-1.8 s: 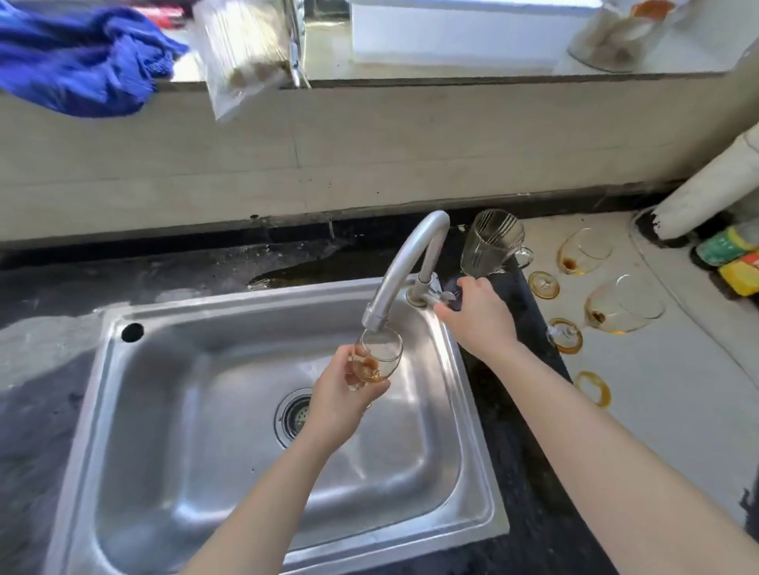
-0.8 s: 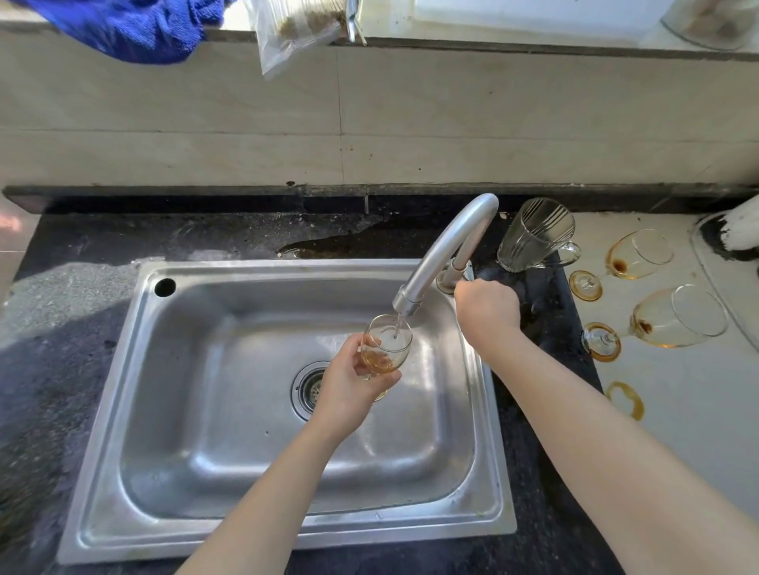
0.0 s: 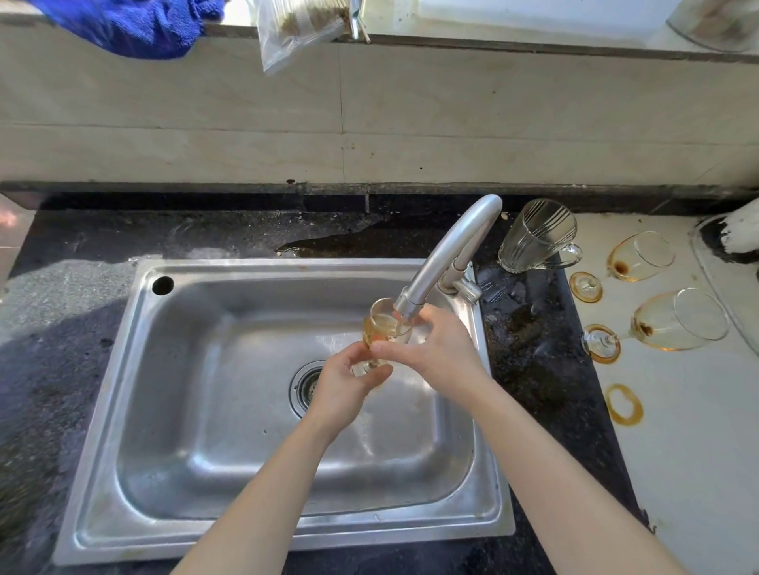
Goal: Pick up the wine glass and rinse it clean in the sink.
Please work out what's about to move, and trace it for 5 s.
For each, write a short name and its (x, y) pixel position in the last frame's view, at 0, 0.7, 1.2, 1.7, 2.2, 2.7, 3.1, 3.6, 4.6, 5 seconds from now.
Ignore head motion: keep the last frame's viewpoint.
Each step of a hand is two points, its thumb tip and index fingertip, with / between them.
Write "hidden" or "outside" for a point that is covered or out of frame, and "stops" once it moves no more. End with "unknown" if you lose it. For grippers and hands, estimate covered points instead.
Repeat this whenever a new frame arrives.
small stemmed wine glass: (384, 331) (384, 354) (390, 350) (385, 340) (379, 337) (390, 333) (413, 351) (414, 354) (380, 332) (374, 339)
left hand: (390, 365)/(390, 345) (396, 379)/(400, 372) (390, 377)/(395, 383) (376, 359)/(388, 377) (372, 343)/(382, 364) (356, 312)/(368, 327) (410, 298)/(413, 314) (412, 292)/(400, 318) (376, 337)/(374, 361) (363, 350)/(365, 374)
right hand: (369, 344)/(386, 319) (371, 363)/(385, 340) (379, 332)/(396, 333) (408, 297)/(396, 314) (373, 290)/(391, 302) (399, 296)/(390, 315) (420, 344)/(404, 362) (410, 340)/(398, 363) (378, 288)/(386, 302) (366, 293)/(379, 309)

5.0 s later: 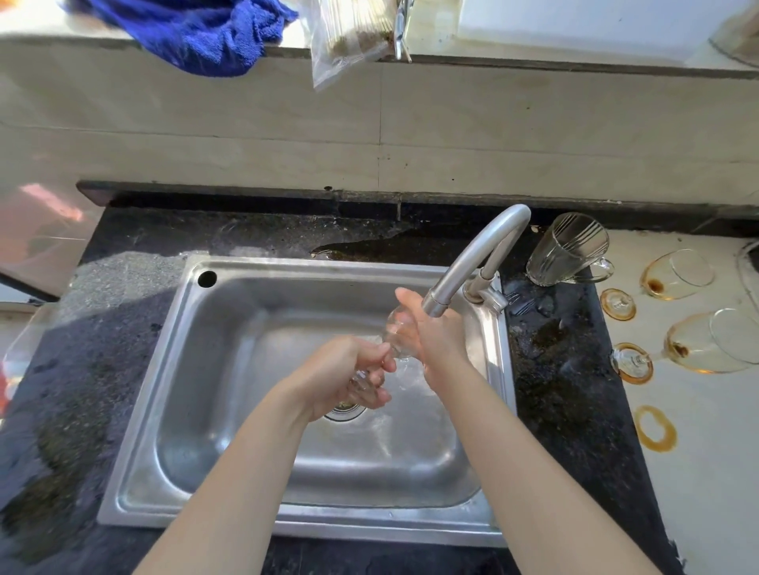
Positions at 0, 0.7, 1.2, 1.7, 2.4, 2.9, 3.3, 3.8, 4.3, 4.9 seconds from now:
small stemmed wine glass: (398, 338) (395, 333) (404, 333) (404, 344) (405, 341) (410, 325) (391, 320) (398, 337) (402, 340) (441, 405)
left hand: (388, 348)/(388, 370) (380, 348)/(382, 372) (405, 348)/(392, 372) (381, 351)/(386, 345) (440, 351)/(426, 347) (417, 282)/(433, 309) (373, 282)/(403, 303) (389, 293)/(407, 320) (407, 315)/(420, 342) (343, 384)/(351, 359)
right hand: (393, 295)/(404, 311) (385, 298)/(384, 320) (414, 290)/(402, 286) (394, 343)/(397, 337) (445, 301)/(433, 316) (487, 307)/(494, 289) (497, 303)/(496, 296) (506, 297)/(510, 285) (438, 346)/(456, 350) (444, 405)/(468, 392)

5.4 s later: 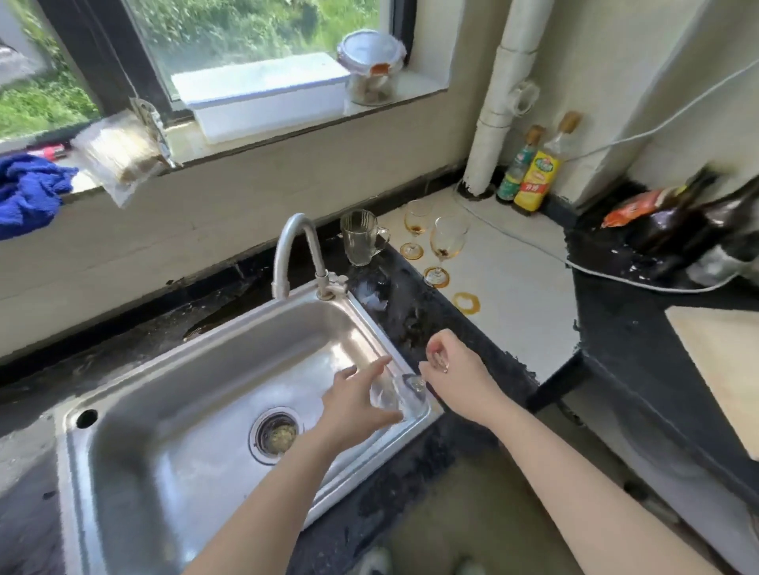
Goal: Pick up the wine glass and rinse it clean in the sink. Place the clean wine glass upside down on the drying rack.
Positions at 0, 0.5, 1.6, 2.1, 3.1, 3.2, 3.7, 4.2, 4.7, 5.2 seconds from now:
small stemmed wine glass: (403, 384) outside outside outside outside outside outside hidden hidden hidden
left hand: (401, 411)/(389, 353) outside outside outside outside outside outside (731, 443)/(711, 424) (525, 351)/(513, 338) (436, 248)/(429, 235)
right hand: (420, 359)/(427, 352) outside outside outside outside outside outside outside (575, 355)/(568, 339) (461, 255)/(468, 229)

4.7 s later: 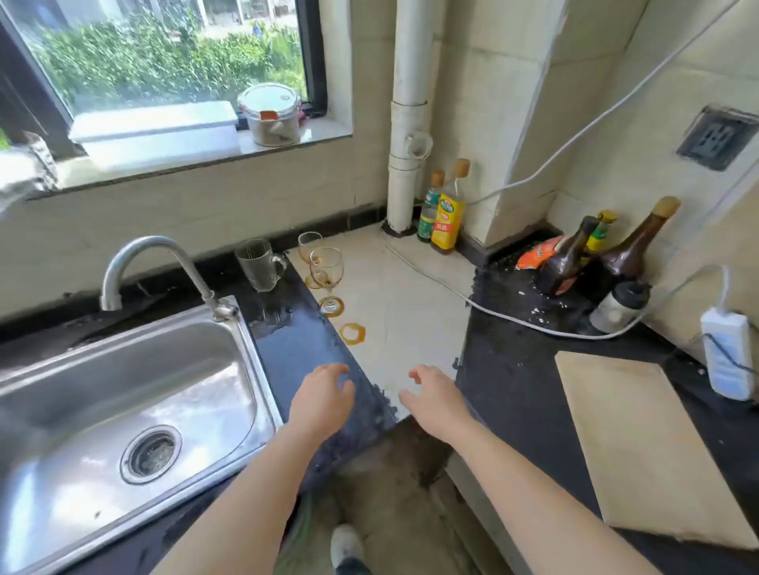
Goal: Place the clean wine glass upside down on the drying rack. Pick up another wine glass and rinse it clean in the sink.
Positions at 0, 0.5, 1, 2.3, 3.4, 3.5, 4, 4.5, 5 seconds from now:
large stemmed wine glass: (326, 276) (326, 276) (308, 277) (171, 360) (161, 380) (158, 376) (164, 373) (153, 377) (160, 359)
left hand: (345, 377)/(347, 365) (301, 276)/(303, 264) (276, 282)/(291, 259) (170, 371)/(157, 350) (161, 392)/(147, 371) (159, 393)/(148, 371) (161, 398)/(163, 381) (165, 392)/(163, 377) (148, 370)/(150, 384)
right hand: (401, 386)/(409, 370) (326, 283)/(346, 260) (297, 290)/(307, 255) (229, 300)/(235, 304) (181, 330)/(189, 326) (145, 356)/(165, 342) (133, 370)/(157, 344) (122, 382)/(139, 351) (142, 335)/(155, 350)

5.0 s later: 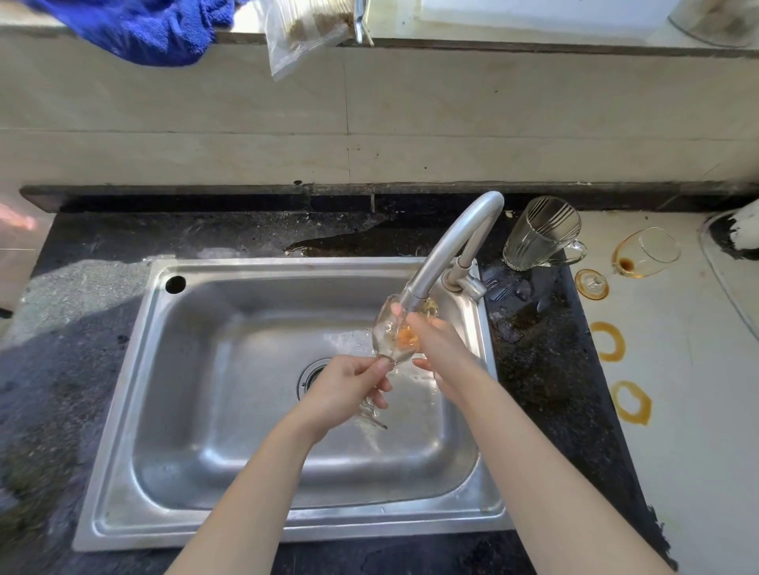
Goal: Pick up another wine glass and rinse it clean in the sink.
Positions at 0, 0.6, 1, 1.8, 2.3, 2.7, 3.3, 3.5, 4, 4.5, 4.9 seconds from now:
large stemmed wine glass: (394, 338) (381, 327) (385, 334) (418, 353) (398, 337) (379, 336) (377, 339) (377, 318) (390, 355) (387, 343) (383, 334)
left hand: (389, 361)/(392, 388) (377, 343)/(382, 377) (373, 351)/(378, 377) (427, 299)/(405, 315) (384, 371)/(383, 372) (366, 374)/(361, 393) (366, 370)/(362, 391) (358, 363)/(364, 366) (381, 380)/(362, 399) (386, 340)/(379, 387) (398, 332)/(400, 342)
right hand: (392, 309)/(391, 321) (377, 281)/(387, 291) (380, 288)/(381, 305) (416, 329)/(401, 349) (407, 304)/(404, 315) (380, 301)/(381, 296) (363, 309)/(383, 307) (350, 315)/(381, 299) (369, 325)/(377, 360) (405, 298)/(397, 308) (452, 320)/(445, 328)

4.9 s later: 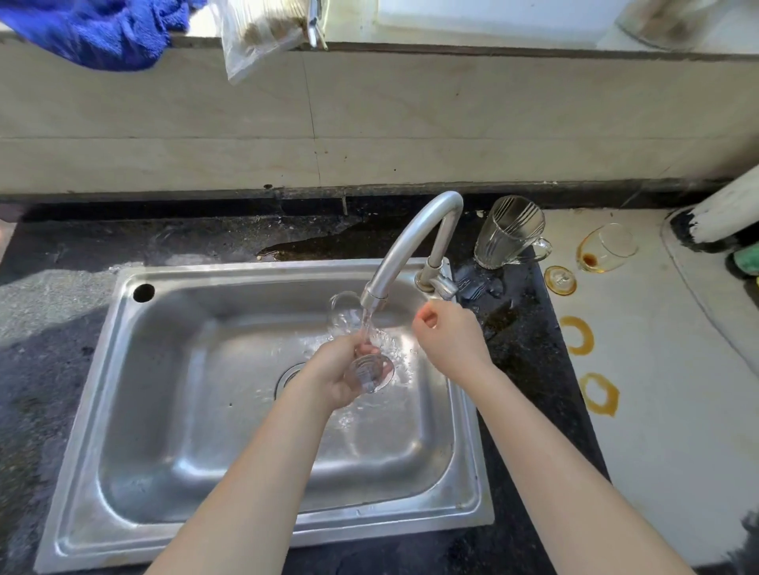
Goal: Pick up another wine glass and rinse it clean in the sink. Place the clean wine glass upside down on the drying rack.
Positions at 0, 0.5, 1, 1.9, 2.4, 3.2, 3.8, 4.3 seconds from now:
large stemmed wine glass: (355, 336) (356, 337) (354, 338) (369, 395) (390, 415) outside hidden hidden
left hand: (370, 333)/(371, 343) (359, 328)/(388, 316) (363, 327)/(397, 335) (371, 364)/(368, 392) (363, 364)/(380, 376) outside unknown
right hand: (422, 320)/(416, 327) (447, 295)/(444, 286) (454, 280)/(447, 280) (386, 422)/(374, 362) (362, 459)/(379, 385) outside unknown

